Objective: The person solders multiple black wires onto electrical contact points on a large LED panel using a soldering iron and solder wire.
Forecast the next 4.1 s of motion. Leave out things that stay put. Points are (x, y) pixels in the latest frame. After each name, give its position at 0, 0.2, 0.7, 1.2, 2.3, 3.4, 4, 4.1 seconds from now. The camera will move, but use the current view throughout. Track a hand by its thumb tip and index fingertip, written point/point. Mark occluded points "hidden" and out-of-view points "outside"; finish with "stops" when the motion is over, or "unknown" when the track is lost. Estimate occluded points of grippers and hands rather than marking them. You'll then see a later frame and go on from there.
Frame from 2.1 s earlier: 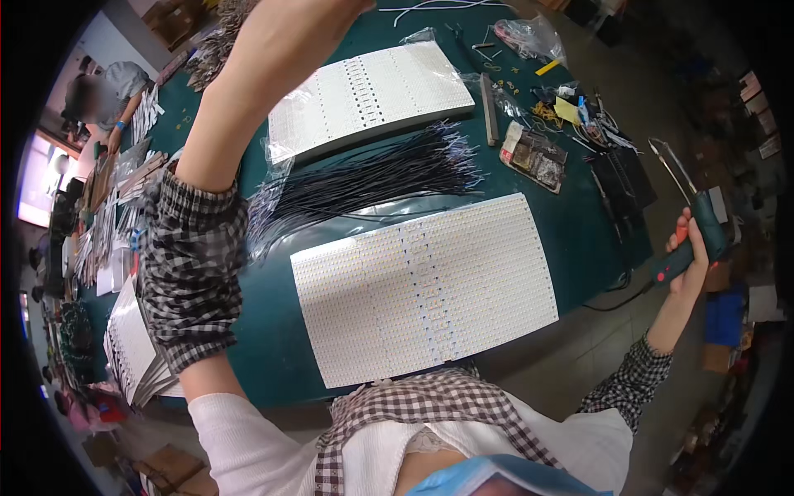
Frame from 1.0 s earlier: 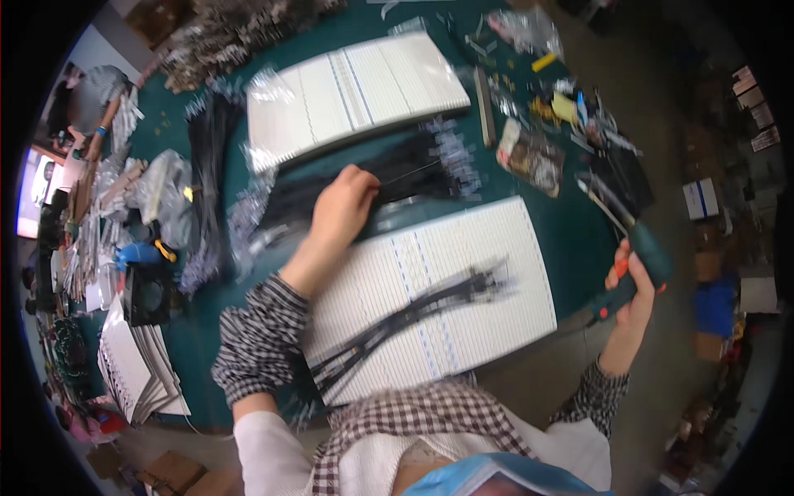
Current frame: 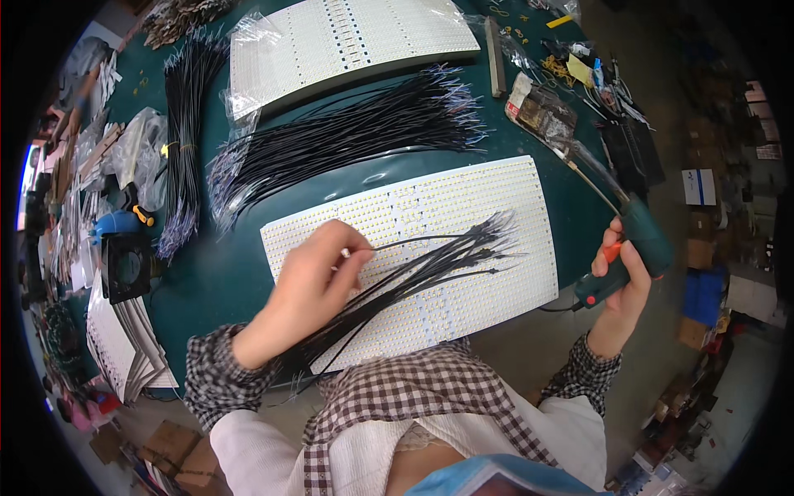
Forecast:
green soldering gun: (638, 223) (629, 217) (624, 218) (604, 219) (552, 242) (536, 263) (624, 199) (625, 201)
black wire: (362, 252) (311, 246) (324, 303) (314, 246) (326, 239) (335, 236) (326, 236) (326, 235)
left hand: (365, 259)/(363, 254) (310, 249)/(308, 248) (386, 297)/(390, 296) (392, 209)/(387, 191) (394, 209)/(389, 205) (399, 210)/(392, 207) (384, 210)/(376, 208) (384, 210)/(376, 208)
right hand: (622, 241)/(614, 215) (614, 240)/(607, 212) (607, 239)/(598, 211) (593, 243)/(580, 211) (542, 274)/(526, 241) (523, 292)/(517, 265) (622, 195)/(605, 196) (625, 196)/(609, 197)

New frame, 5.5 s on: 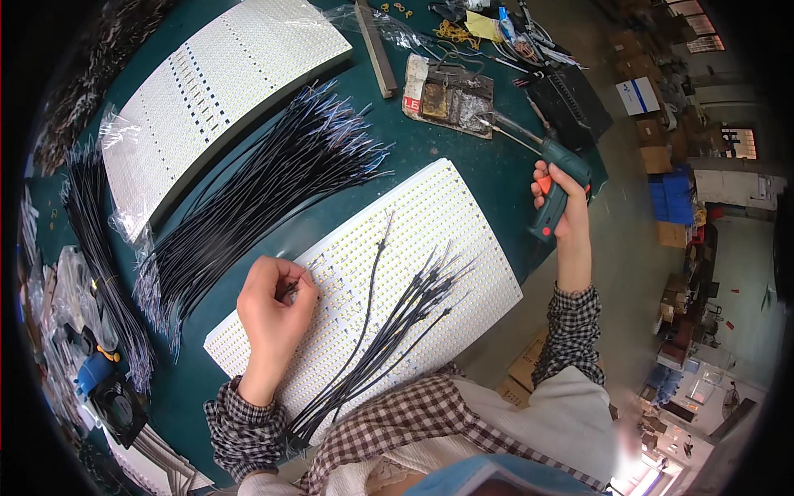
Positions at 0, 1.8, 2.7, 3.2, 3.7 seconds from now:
green soldering gun: (557, 159) (562, 164) (587, 179) (597, 211) (522, 240)
right hand: (550, 165)/(538, 164) (545, 179)/(545, 163) (570, 193)/(561, 180) (591, 226)/(575, 209) (533, 265)/(496, 254)

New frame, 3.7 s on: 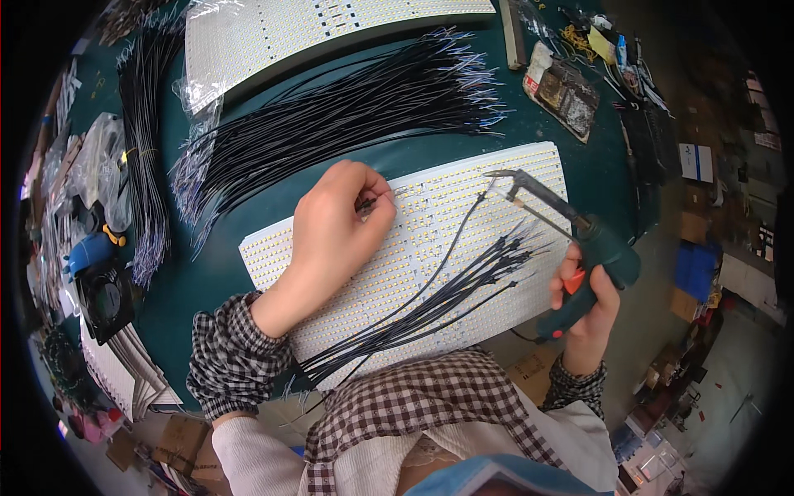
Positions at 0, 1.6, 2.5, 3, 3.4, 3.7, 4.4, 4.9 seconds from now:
green soldering gun: (595, 242) (541, 269) (539, 270) (547, 268) (552, 265) (554, 264) (548, 269) (543, 273)
black wire: (313, 244) (308, 261) (308, 261) (307, 261) (305, 263) (306, 262) (311, 255) (311, 255)
left hand: (385, 201)/(378, 195) (400, 214)/(391, 210) unknown
right hand: (599, 267)/(567, 247) (516, 303)/(516, 268) (508, 308)/(514, 280) (518, 304)/(518, 269) (524, 300)/(519, 270) (532, 295)/(525, 261) (522, 304)/(516, 273) (506, 310)/(520, 277)

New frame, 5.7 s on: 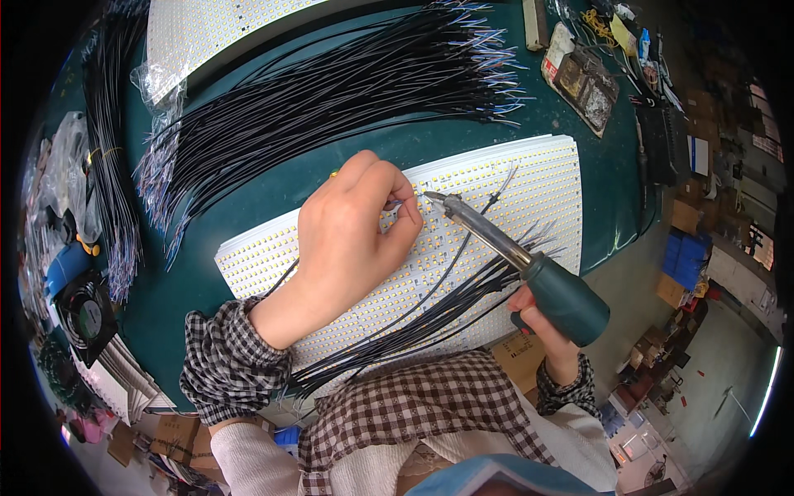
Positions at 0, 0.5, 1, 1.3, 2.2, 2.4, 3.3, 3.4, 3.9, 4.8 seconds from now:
green soldering gun: (547, 277) (554, 277) (582, 275) (598, 279) (600, 269) (602, 273) (581, 274) (574, 277) (542, 292) (539, 294)
black wire: (299, 259) (299, 258) (290, 241) (295, 199) (288, 206) stops
black wire: (416, 308) (416, 308) (416, 308) (416, 308) (294, 302) (296, 293) (305, 278) stops
left hand: (402, 202)/(397, 197) (402, 203)/(397, 199) (373, 230)/(378, 202) (306, 224)/(305, 197) (400, 260)/(395, 248) (405, 258)/(400, 248) (410, 216)/(400, 214) stops
right hand: (506, 314)/(523, 277) (510, 313)/(525, 278) (555, 308)/(550, 270) (569, 303)/(570, 266) (567, 299)/(567, 257) (572, 305)/(571, 263) (558, 304)/(545, 275) (542, 313)/(541, 279) (508, 319)/(521, 293) (502, 323)/(520, 288)

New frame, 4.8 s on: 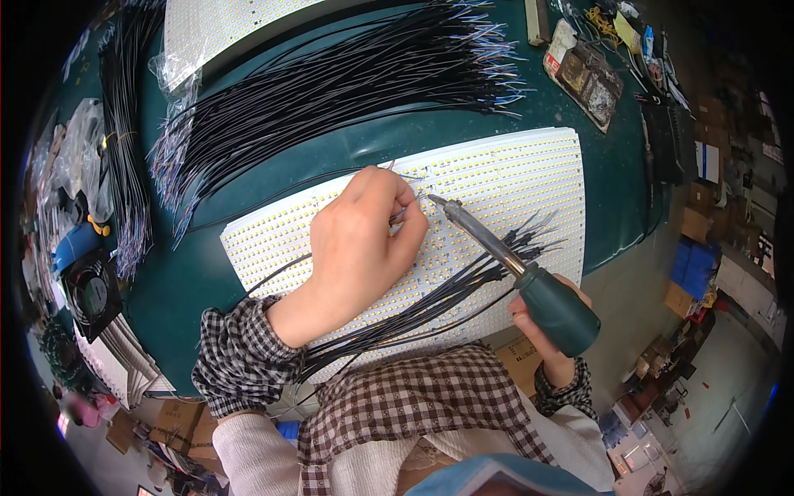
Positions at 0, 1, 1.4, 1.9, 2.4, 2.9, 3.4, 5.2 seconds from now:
green soldering gun: (540, 286) (545, 286) (556, 278) (558, 276) (555, 278) (549, 282) (548, 284) (537, 286)
right hand: (502, 315)/(521, 280) (507, 313)/(522, 283) (515, 308)/(526, 280) (517, 307)/(527, 274) (514, 308)/(524, 277) (509, 310)/(518, 289) (506, 313)/(517, 290) (501, 315)/(518, 282)

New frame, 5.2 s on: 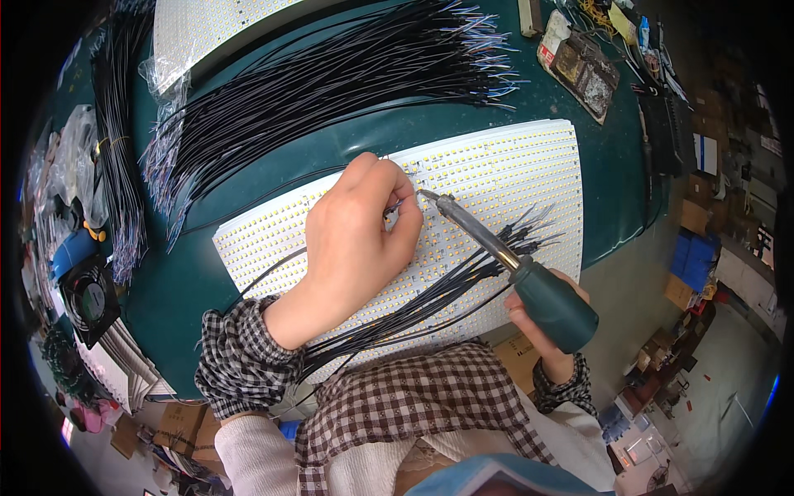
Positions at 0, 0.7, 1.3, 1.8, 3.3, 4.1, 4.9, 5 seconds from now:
green soldering gun: (535, 281) (545, 280) (590, 275) (609, 280) (536, 276) (534, 278) (590, 275) (597, 270)
black wire: (305, 249) (304, 250) (293, 253) (293, 253) (302, 261) (302, 261) (294, 265) (294, 265)
black wire: hidden hidden hidden (387, 267) (404, 241) (404, 241) (404, 241) (391, 247)
left hand: (399, 202)/(398, 199) (401, 200)/(397, 198) (422, 306)/(423, 296) (384, 283)/(377, 274) (404, 197)/(396, 195) (404, 199)/(396, 195) (405, 251)/(397, 231) (398, 258)/(395, 246)
right hand: (498, 311)/(515, 277) (504, 309)/(519, 281) (560, 302)/(549, 283) (579, 312)/(567, 286) (496, 309)/(512, 279) (496, 312)/(512, 280) (553, 306)/(550, 268) (570, 303)/(564, 263)

